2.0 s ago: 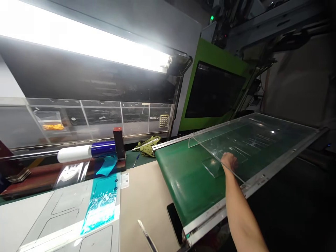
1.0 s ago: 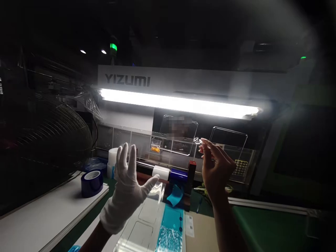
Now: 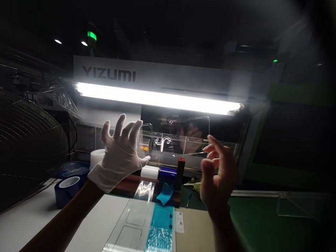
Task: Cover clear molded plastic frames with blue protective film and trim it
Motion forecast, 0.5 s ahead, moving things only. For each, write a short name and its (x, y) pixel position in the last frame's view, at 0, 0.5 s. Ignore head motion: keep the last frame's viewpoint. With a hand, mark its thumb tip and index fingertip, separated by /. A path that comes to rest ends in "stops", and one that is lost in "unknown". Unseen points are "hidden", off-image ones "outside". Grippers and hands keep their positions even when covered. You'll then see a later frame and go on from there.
clear molded plastic panel: (139, 140) (132, 137)
clear plastic panel with sprue: (190, 135) (183, 134)
left hand: (153, 156)/(142, 120) (144, 155)/(127, 115)
right hand: (200, 157)/(204, 136) (238, 169)/(208, 141)

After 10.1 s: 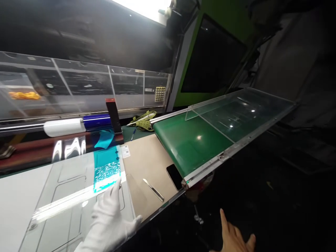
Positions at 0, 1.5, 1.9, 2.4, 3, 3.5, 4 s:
clear molded plastic panel: (119, 204) hidden (115, 224) (119, 221) (104, 206) (106, 221) (93, 232)
slim metal trimming knife: (153, 190) (137, 209) (124, 213) (132, 212) (155, 175) (158, 189) (158, 189)
right hand: (219, 239)/(223, 206) (126, 204)/(122, 211) outside/(116, 225) (108, 229)/(119, 226) (143, 180)/(149, 182) (95, 242)/(102, 189) outside/(67, 212)

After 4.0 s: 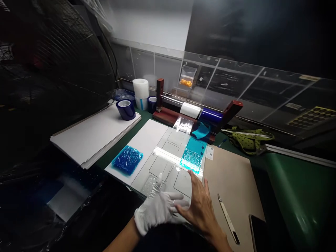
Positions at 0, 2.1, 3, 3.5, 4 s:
clear molded plastic panel: (177, 191) (162, 169) stops
clear panel with blue film: (191, 160) (186, 177) (180, 202) stops
slim metal trimming knife: (228, 219) (228, 219) (221, 206) (185, 196) (162, 178)
blue protective film strip: (196, 146) (195, 156) (192, 165) (194, 159) (194, 159)
right hand: (178, 199)/(191, 172) (195, 170)/(202, 166) (223, 207)/(224, 208) (184, 193)/(181, 193) (157, 174)/(156, 177)

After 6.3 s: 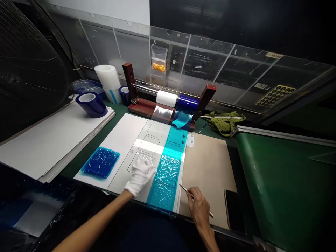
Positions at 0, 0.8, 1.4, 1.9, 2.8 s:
clear panel with blue film: (163, 193) (163, 193) (164, 195) (165, 196) (108, 178)
slim metal trimming knife: (196, 200) (196, 189) (187, 211) (188, 217) (174, 206)
left hand: (156, 169)/(153, 164) (155, 197)/(154, 180) (164, 215)/(159, 184) (167, 223)/(160, 185) (99, 170)/(100, 167)
right hand: (189, 191)/(187, 194) (190, 185)/(187, 188) (185, 206)/(183, 209) (183, 207)/(182, 210) (162, 196)/(167, 190)

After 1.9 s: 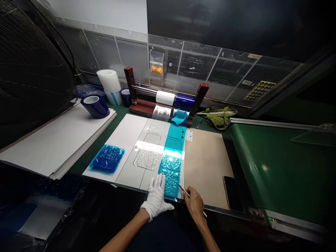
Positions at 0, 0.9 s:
clear panel with blue film: (169, 185) (118, 171)
slim metal trimming knife: (192, 200) (179, 188)
left hand: (173, 208)/(164, 176) (108, 163)/(108, 161)
right hand: (187, 192)/(186, 195) (167, 180)/(172, 177)

